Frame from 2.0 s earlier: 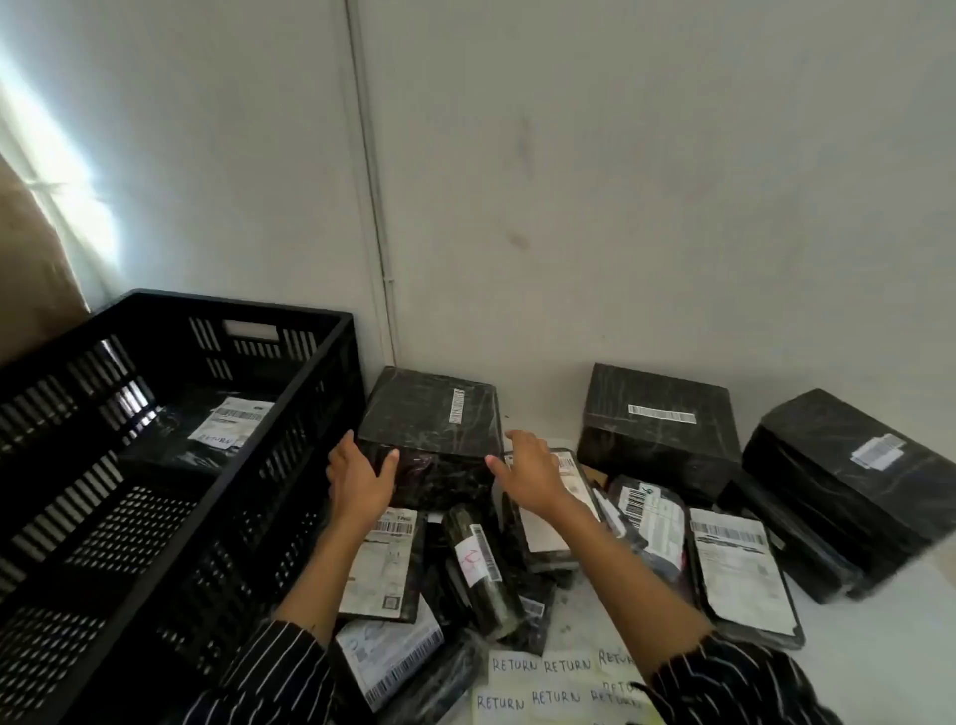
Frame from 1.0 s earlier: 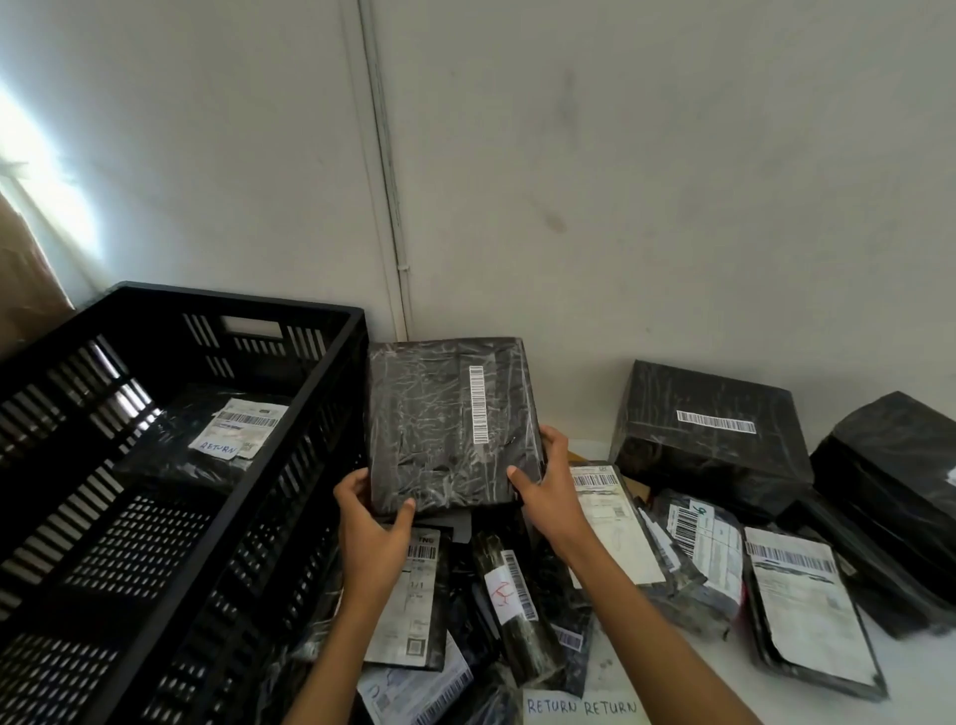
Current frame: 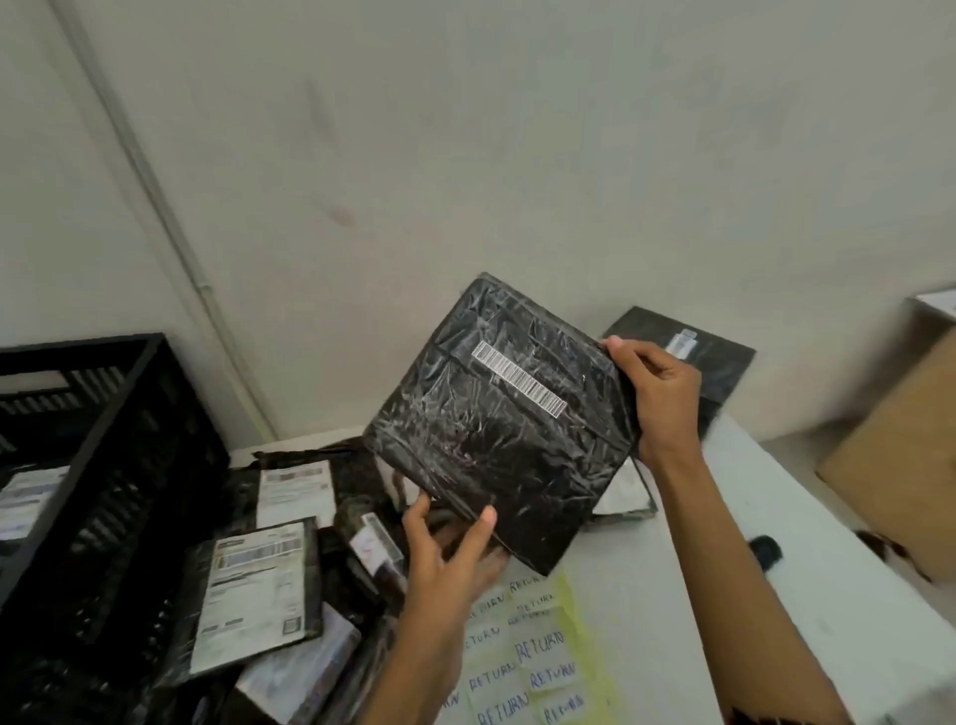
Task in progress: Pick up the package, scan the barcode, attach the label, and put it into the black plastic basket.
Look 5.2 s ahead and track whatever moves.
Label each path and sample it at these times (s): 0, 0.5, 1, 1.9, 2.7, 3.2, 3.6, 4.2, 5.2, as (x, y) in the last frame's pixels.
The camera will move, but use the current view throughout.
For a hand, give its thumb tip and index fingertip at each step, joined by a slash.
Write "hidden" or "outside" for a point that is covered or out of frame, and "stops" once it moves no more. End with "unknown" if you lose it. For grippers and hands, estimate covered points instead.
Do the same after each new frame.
square black wrapped box: (505, 419) (663, 566) (663, 575) (714, 580) (806, 560) (816, 557) (821, 557) (820, 559) (793, 564)
black barcode scanner: (762, 553) (762, 553) (762, 553) (910, 620) outside outside outside outside outside
left hand: (490, 505)/(433, 476) (679, 665)/(643, 657) (637, 624)/(530, 598) (676, 627)/(607, 605) (757, 588)/(709, 597) (795, 602)/(724, 520) (802, 612)/(724, 524) (802, 611)/(720, 524) (776, 621)/(677, 522)
right hand: (609, 342)/(602, 340) (735, 449)/(723, 468) (755, 467)/(725, 479) (803, 600)/(809, 603) (914, 563)/(931, 556) (860, 587)/(862, 613) (837, 585)/(836, 611) (837, 586)/(833, 607) (823, 602)/(824, 619)

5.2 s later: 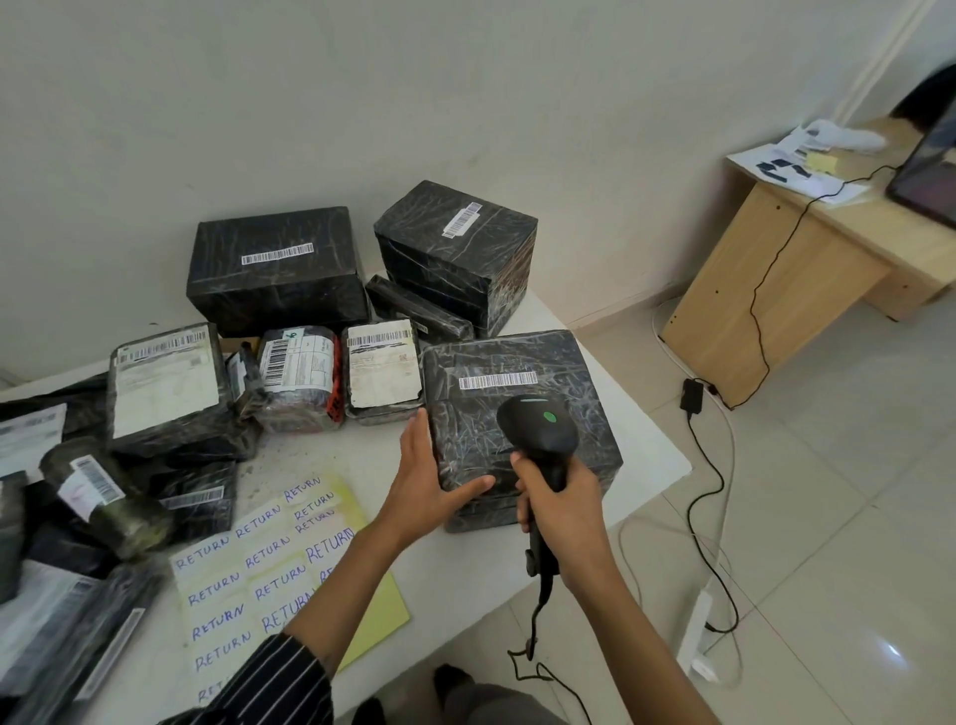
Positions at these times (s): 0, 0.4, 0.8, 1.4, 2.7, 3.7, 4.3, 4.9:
square black wrapped box: (517, 423) (518, 426) (527, 431) (527, 433) (513, 430) (490, 437) stops
black barcode scanner: (541, 459) (539, 465) (543, 489) (556, 519) (625, 454) (606, 432) (612, 440) (612, 440)
left hand: (494, 477)/(426, 403) (495, 487)/(451, 414) (502, 526)/(452, 444) (505, 534)/(452, 448) (472, 498)/(440, 438) (427, 496)/(402, 439) (334, 570)/(331, 526) (330, 643)/(313, 560)
right hand: (514, 454)/(519, 468) (511, 457)/(516, 475) (512, 485)/(519, 495) (525, 517)/(530, 526) (596, 447)/(613, 448) (585, 447)/(607, 433) (532, 479)/(532, 465) (343, 578)/(345, 570)

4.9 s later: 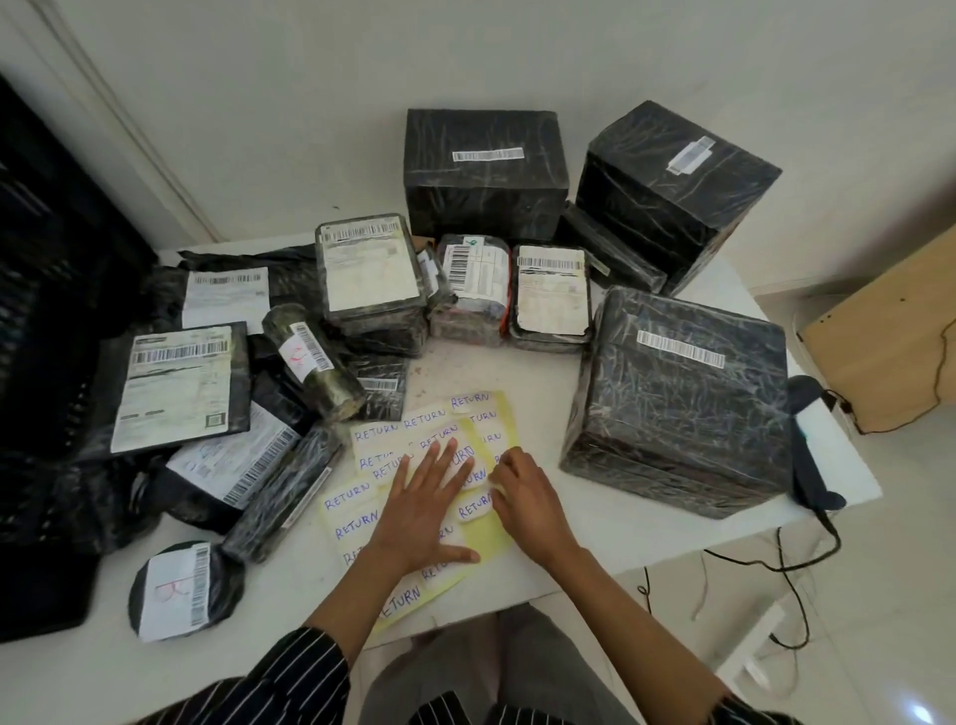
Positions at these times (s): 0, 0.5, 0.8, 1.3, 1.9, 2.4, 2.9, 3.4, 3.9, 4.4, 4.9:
square black wrapped box: (680, 401) (680, 401) (680, 401) (680, 401) (680, 401) (680, 401) (680, 401) (685, 398) (662, 255) outside outside
white RETURN label: (475, 507) (485, 501) (563, 448) (652, 393) (667, 388) (666, 388) (669, 388) (673, 390) (636, 273) outside outside
left hand: (486, 549)/(463, 469) (473, 551)/(471, 443) (503, 443)/(503, 426) (665, 376)/(648, 377) (666, 366)/(660, 368) (666, 350)/(642, 341) (657, 378)/(631, 332) (646, 368)/(616, 362) (570, 249)/(530, 216) outside outside
right hand: (496, 495)/(500, 488) (506, 495)/(503, 500) (577, 455)/(589, 458) (676, 387)/(688, 396) (689, 370)/(702, 383) (691, 365)/(719, 352) (719, 387)/(725, 360) (749, 405)/(762, 413) (728, 294)/(756, 265) (47, 104)/(90, 21) outside

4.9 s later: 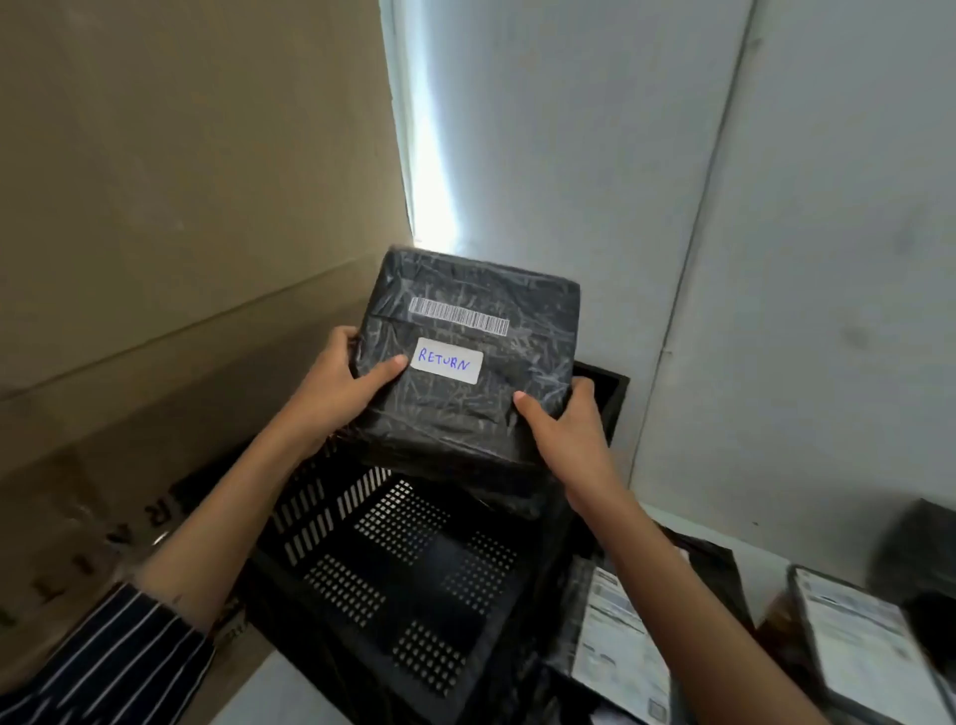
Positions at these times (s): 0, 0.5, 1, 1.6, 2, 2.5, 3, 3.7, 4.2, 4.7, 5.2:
square black wrapped box: (466, 366) (447, 429) (416, 483) (403, 511) (403, 519) (393, 514) (394, 498) hidden hidden hidden hidden
rectangular black wrapped box: (919, 561) (919, 561) (919, 561) (919, 561) (919, 561) (919, 561) (919, 561) outside outside outside outside
white RETURN label: (447, 360) (425, 415) (389, 462) (380, 481) (376, 496) (373, 494) (371, 482) hidden hidden hidden hidden
left hand: (406, 354)/(377, 337) (410, 467)/(388, 393) (348, 528)/(368, 421) (323, 541)/(368, 453) (322, 545)/(387, 463) (362, 532)/(390, 468) (564, 473)/(566, 456) outside/(912, 541) outside/(952, 560) outside outside
right hand: (517, 388)/(546, 378) (483, 445)/(524, 440) (439, 502)/(480, 498) (422, 544)/(438, 541) (418, 553)/(464, 486) (429, 525)/(443, 484) (609, 508)/(609, 503) outside outside outside unknown

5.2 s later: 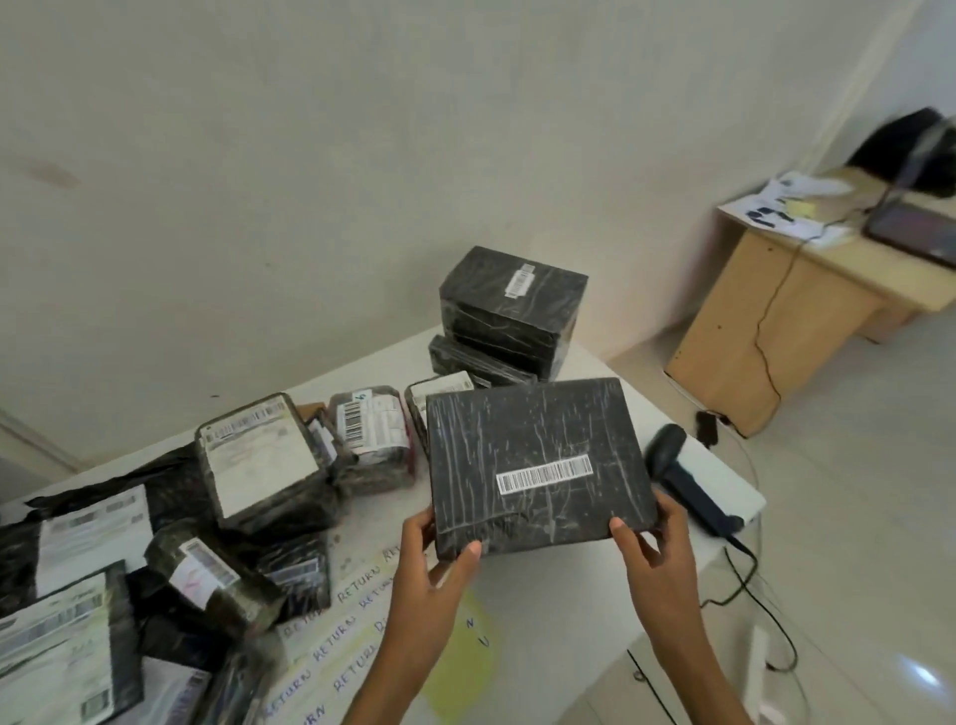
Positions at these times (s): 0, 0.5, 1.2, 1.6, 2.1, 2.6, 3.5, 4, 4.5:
rectangular black wrapped box: (538, 466) (595, 474) (557, 460) (560, 464) (561, 471) (563, 475) (561, 475) (567, 481) (550, 464)
black barcode scanner: (687, 481) (687, 481) (679, 480) (662, 477) (673, 493) (640, 558) (669, 566) (679, 592) (690, 528)
left hand: (476, 538)/(452, 502) (555, 553)/(507, 498) (534, 509)/(469, 479) (535, 513)/(461, 462) (550, 539)/(474, 482) (555, 552)/(480, 490) (558, 556)/(482, 494) (566, 570)/(495, 503) (544, 522)/(471, 467)
right hand: (611, 519)/(633, 486) (666, 509)/(683, 478) (664, 458)/(666, 454) (663, 492)/(678, 481) (673, 507)/(681, 518) (644, 586)/(665, 599) (671, 597)/(693, 617) (679, 628)/(702, 645) (684, 550)/(702, 537)

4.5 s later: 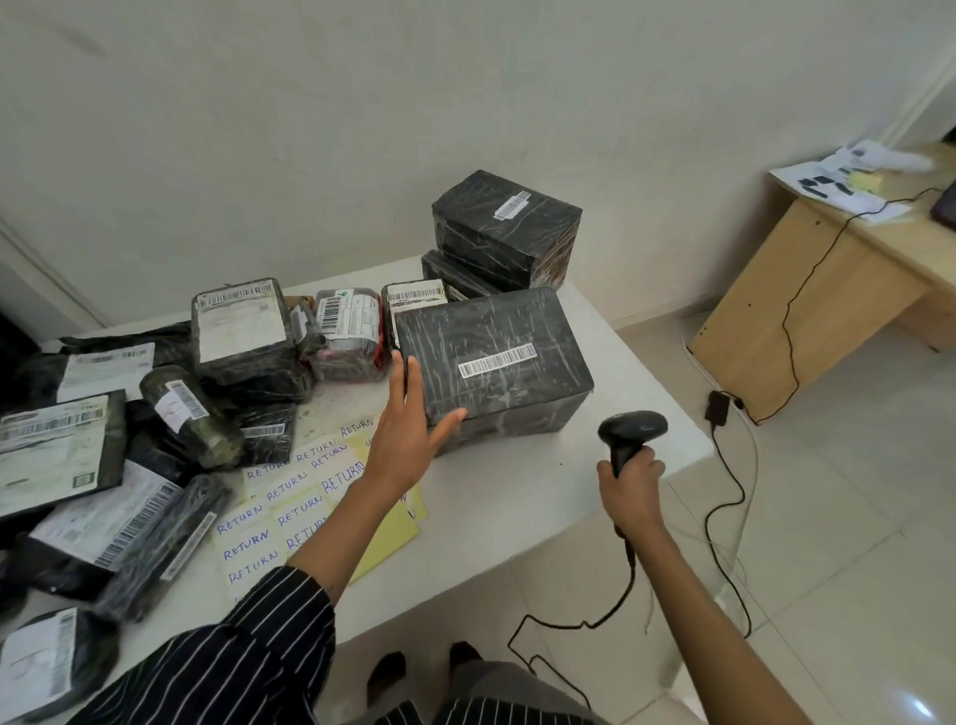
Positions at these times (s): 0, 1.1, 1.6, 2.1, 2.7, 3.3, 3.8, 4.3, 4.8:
black barcode scanner: (627, 456) (610, 417) stops
white RETURN label: (354, 492) (354, 492) (344, 493) (359, 455) (406, 380) (462, 319) stops
left hand: (464, 405)/(410, 350) (368, 528)/(333, 471) (356, 531)/(325, 484) (336, 462)/(343, 468) (388, 384)/(392, 390) (447, 318)/(443, 308) (446, 312)/(430, 310) (457, 325)/(421, 302) (433, 329)/(384, 325)
right hand: (606, 465)/(629, 459) (382, 500)/(375, 491) (358, 467)/(358, 481) (357, 455)/(363, 456) (418, 376)/(425, 361) (470, 316)/(478, 316) (482, 300)/(496, 288) (474, 303)/(494, 289) (529, 322)/(561, 309)

